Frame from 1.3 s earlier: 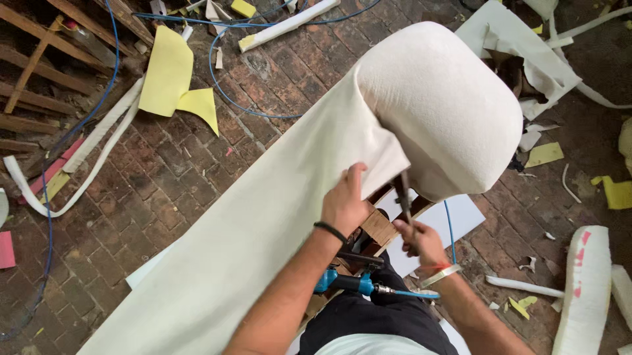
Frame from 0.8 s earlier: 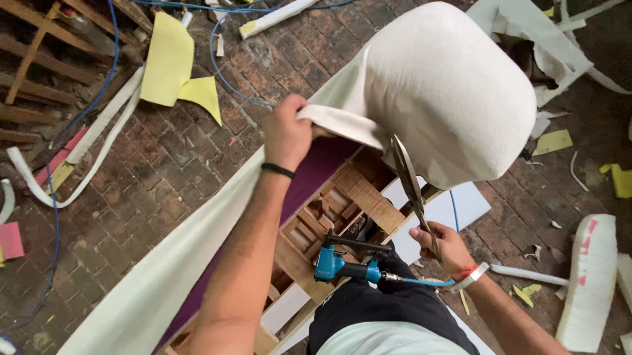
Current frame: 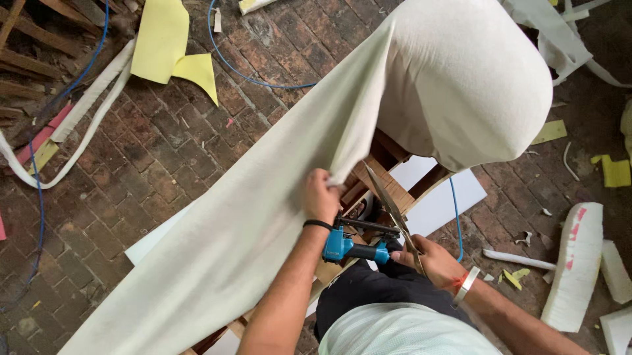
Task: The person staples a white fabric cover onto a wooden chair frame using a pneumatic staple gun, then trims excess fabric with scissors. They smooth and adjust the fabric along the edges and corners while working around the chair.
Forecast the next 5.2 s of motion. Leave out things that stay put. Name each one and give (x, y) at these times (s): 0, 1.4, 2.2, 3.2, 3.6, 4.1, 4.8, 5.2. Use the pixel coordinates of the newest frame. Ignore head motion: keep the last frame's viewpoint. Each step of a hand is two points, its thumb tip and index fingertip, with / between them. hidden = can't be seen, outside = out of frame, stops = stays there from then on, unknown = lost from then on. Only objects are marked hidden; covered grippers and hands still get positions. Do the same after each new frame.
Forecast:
large metal scissors: (398, 219) (391, 215) (394, 209) (377, 179) (378, 186) (382, 168) (395, 193) (447, 212)
white fabric cover: (291, 168) (313, 162) (317, 153) (322, 159) (321, 158) (323, 161) (306, 167) (299, 171)
left hand: (331, 182)/(328, 174) (375, 214)/(385, 213) (377, 216)/(382, 217) (364, 226)/(373, 227) (375, 239)/(370, 241) (395, 247)/(393, 247) (376, 206)/(376, 203) (363, 195)/(357, 189)
right hand: (394, 254)/(404, 254) (383, 250)/(395, 250) (384, 241)/(392, 243) (365, 206)/(369, 211) (368, 215)/(380, 228) (367, 191)/(381, 202) (391, 223)/(395, 233) (439, 239)/(443, 254)

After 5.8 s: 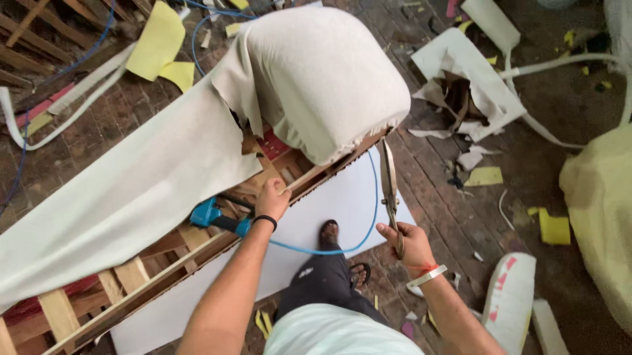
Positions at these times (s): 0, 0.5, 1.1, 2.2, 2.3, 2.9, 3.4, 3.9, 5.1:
large metal scissors: (390, 200) (431, 139) (419, 19) outside outside (151, 80) (154, 152) (168, 155) (150, 160)
white fabric cover: (183, 153) (183, 153) (183, 153) (183, 153) (183, 153) (167, 168) (166, 188) (178, 191) (177, 190)
left hand: (292, 186)/(281, 177) (354, 102)/(338, 77) (342, 74)/(310, 64) (208, 60)/(208, 95) (206, 65)/(209, 97) (197, 92)/(210, 103) (192, 115)/(194, 116) (213, 135)/(224, 145) (238, 130)/(240, 141)
right hand: (379, 226)/(384, 237) (424, 166)/(431, 178) (444, 42)/(455, 45) outside outside (164, 55)/(160, 51) (144, 127)/(135, 133) (157, 131)/(151, 138) (127, 135)/(121, 142)

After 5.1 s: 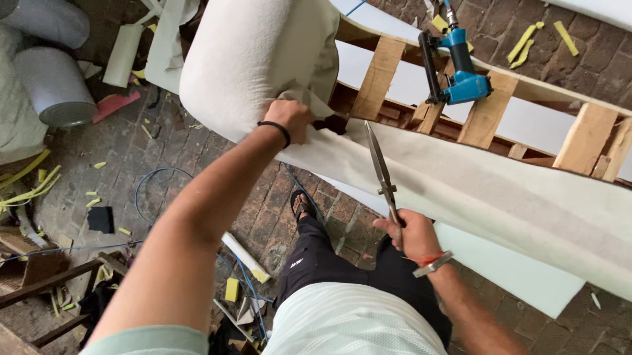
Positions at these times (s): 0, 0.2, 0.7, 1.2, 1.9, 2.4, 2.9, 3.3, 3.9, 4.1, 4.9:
large metal scissors: (386, 185) (388, 184) (338, 121) (315, 134) (322, 139) (331, 148) (331, 130) (334, 130) (341, 129) (341, 129) (367, 146)
white fabric cover: (405, 168) (408, 167) (393, 175) (382, 172) (385, 178) (395, 188) (391, 168) (391, 169) (392, 171) (392, 171) (380, 175)
left hand: (299, 131)/(310, 127) (303, 125)/(306, 122) (305, 124)/(313, 121) (305, 122)/(311, 122) (307, 113)/(311, 118) (311, 143)/(314, 142) (316, 138)/(320, 134) (320, 139)/(324, 134) (316, 139)/(320, 133) stops
right hand: (374, 223)/(389, 231) (387, 223)/(418, 222) (378, 136)/(396, 115) (356, 114)/(355, 108) (368, 134)/(372, 130) (374, 159)/(376, 157) (374, 127)/(374, 124) (377, 122)/(376, 121) (383, 126)/(391, 124) (381, 128)/(388, 122) (391, 167)/(410, 165)

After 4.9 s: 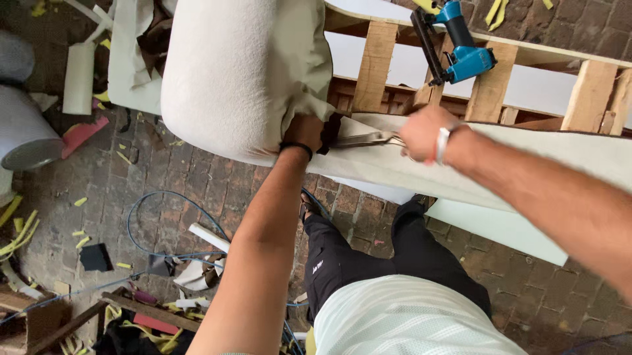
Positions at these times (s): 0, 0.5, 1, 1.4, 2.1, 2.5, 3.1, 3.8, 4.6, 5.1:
large metal scissors: (376, 138) (448, 185) (472, 201) (482, 214) (452, 189) (481, 219) (517, 207) (465, 190) (367, 132) (367, 132)
white fabric cover: (390, 163) (402, 153) (413, 157) (400, 154) (394, 154) (408, 154) (417, 152) (407, 128) (353, 139) (356, 146)
left hand: (318, 139)/(317, 132) (318, 147)/(315, 139) (372, 128)/(351, 136) (374, 111)/(370, 95) (369, 111)/(366, 97) (363, 94)/(361, 79) (384, 97)/(385, 95) (384, 140)/(373, 123) (284, 156)/(277, 148) (285, 159)/(278, 167)
right hand: (406, 155)/(425, 150) (435, 210)/(450, 217) (442, 220)/(455, 234) (458, 244)/(470, 258) (426, 219)/(443, 226) (440, 235)/(454, 250) (457, 225)/(460, 237) (436, 214)/(445, 228) (375, 151)/(371, 118) (309, 129)/(310, 127)

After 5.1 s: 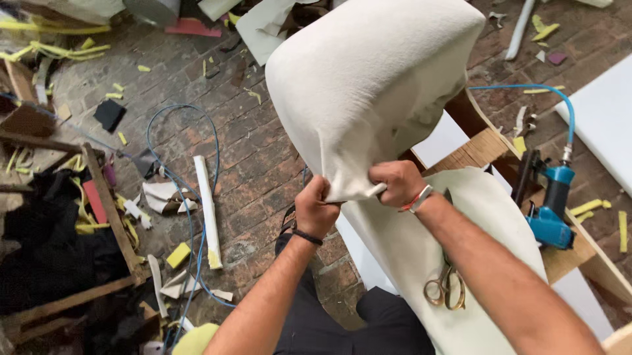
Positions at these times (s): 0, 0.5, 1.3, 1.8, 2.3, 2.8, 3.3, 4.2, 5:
white fabric cover: (400, 232) (399, 231) (403, 219) (408, 222) (405, 218) (406, 224) (404, 219) (402, 222) (404, 227)
left hand: (335, 188)/(324, 189) (362, 201)/(354, 199) (391, 175)/(386, 166) (388, 170)/(382, 161) (385, 166)/(378, 161) (381, 169)/(376, 163) (379, 175)/(380, 159) (384, 174)/(351, 157) (350, 172)/(345, 165)
right hand: (373, 184)/(375, 183) (360, 186)/(362, 175) (419, 188)/(418, 182) (408, 156)/(409, 147) (483, 163)/(446, 129) (447, 182)/(433, 170) (433, 182)/(460, 172) (410, 165)/(401, 159) (401, 193)/(391, 156)

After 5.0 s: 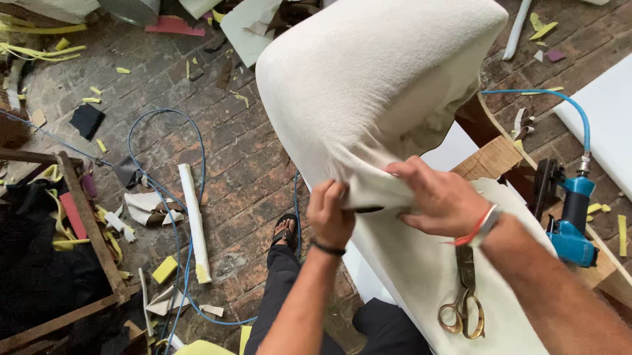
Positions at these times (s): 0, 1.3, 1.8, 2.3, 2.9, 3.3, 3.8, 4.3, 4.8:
white fabric cover: (410, 251) (396, 248) (397, 250) (402, 254) (403, 251) (415, 242) (407, 253) (402, 253) (439, 253)
left hand: (347, 187)/(342, 181) (337, 215)/(324, 214) (396, 196)/(380, 201) (368, 247)/(350, 243) (395, 191)/(394, 184) (394, 189)/(383, 181) (409, 202)/(394, 208) (395, 175)/(382, 183) (386, 214)/(378, 214)
right hand: (406, 212)/(393, 173) (354, 201)/(354, 193) (351, 204)/(354, 195) (393, 224)/(403, 216) (406, 205)/(411, 203) (391, 183)/(388, 176) (364, 186)/(368, 181) (366, 191)/(372, 177) (395, 230)/(396, 216)

